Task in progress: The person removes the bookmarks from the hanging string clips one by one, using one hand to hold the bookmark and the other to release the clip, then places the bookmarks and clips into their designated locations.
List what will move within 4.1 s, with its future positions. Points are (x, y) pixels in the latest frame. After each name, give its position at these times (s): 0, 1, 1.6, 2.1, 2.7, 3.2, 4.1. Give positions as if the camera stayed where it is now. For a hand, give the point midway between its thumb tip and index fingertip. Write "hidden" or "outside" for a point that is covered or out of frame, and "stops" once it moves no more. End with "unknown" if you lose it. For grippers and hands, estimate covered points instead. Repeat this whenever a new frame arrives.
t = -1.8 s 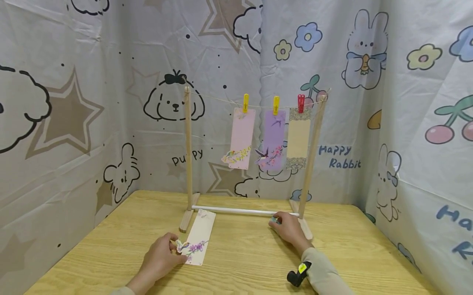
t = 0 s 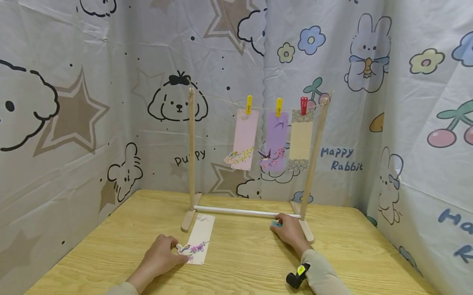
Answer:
left hand: (185, 249) (185, 249) (185, 249) (185, 249) (185, 247) (185, 246) (188, 238)

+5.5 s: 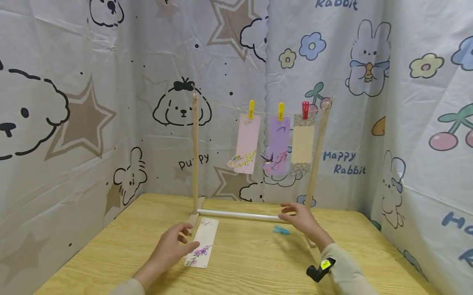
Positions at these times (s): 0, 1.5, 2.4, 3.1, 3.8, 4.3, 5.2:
left hand: (198, 234) (202, 212) (205, 199) (211, 185) (216, 173) (220, 168) (228, 166)
right hand: (278, 208) (281, 184) (282, 168) (281, 159) (279, 150) (277, 143) (271, 133)

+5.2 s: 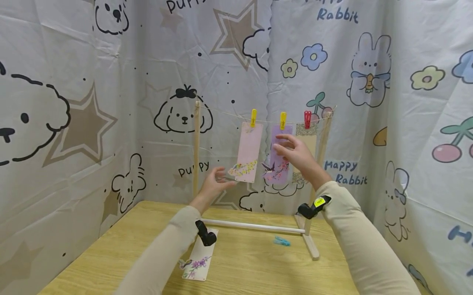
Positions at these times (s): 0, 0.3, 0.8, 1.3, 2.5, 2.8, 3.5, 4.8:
left hand: (229, 174) (234, 174) (235, 171) (237, 171) (237, 173) (237, 173) (239, 172) (239, 170)
right hand: (273, 142) (269, 134) (267, 121) (265, 115) (252, 111) (252, 114) (254, 115) (263, 110)

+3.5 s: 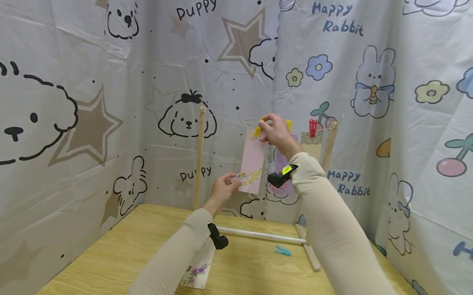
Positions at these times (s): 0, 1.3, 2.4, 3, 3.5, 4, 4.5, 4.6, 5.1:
yellow clothespin: (259, 129) (262, 122) (263, 122) (263, 122) (259, 125) (261, 127) (262, 128) (262, 128) (267, 136)
right hand: (259, 123) (268, 117) (268, 117) (267, 116) (264, 117) (264, 120) (266, 121) (266, 122) (270, 129)

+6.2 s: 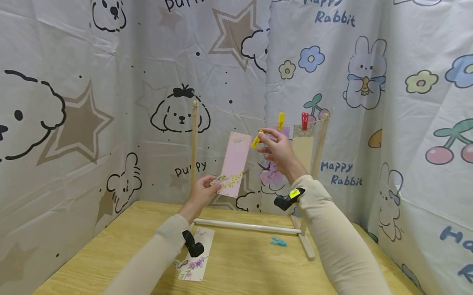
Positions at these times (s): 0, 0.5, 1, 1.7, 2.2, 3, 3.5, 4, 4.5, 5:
pink bookmark with yellow flowers: (234, 165) (232, 168) (228, 170) (227, 173) (226, 177) (221, 182) (217, 186) (214, 193) (212, 203) (213, 212)
yellow clothespin: (256, 140) (259, 146) (262, 150) (265, 158) (266, 165) (268, 178) (272, 190) (276, 198) (279, 206) (285, 217)
left hand: (222, 182) (219, 185) (215, 186) (214, 190) (213, 193) (207, 198) (203, 203) (201, 210) (198, 218) (197, 227)
right hand: (258, 133) (260, 139) (263, 143) (266, 150) (267, 156) (267, 169) (271, 179) (274, 187) (277, 196) (280, 207)

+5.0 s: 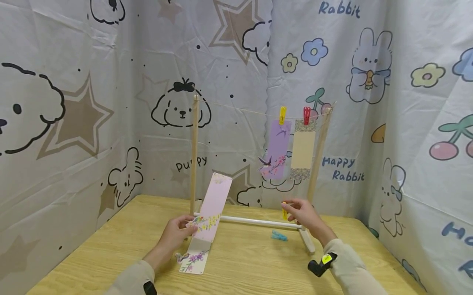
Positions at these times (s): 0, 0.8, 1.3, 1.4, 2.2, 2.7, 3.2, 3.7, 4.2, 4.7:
pink bookmark with yellow flowers: (214, 206) (214, 212) (214, 213) (214, 214) (214, 218) (212, 220) (207, 222) (204, 229) (203, 233) (203, 235)
yellow clothespin: (285, 212) (294, 233) (295, 236) (294, 237) (294, 237) (295, 240) (293, 239) stops
left hand: (198, 221) (197, 225) (198, 227) (198, 227) (198, 231) (196, 231) (192, 233) (190, 238) stops
right hand: (280, 202) (287, 221) (288, 223) (288, 223) (288, 224) (289, 226) stops

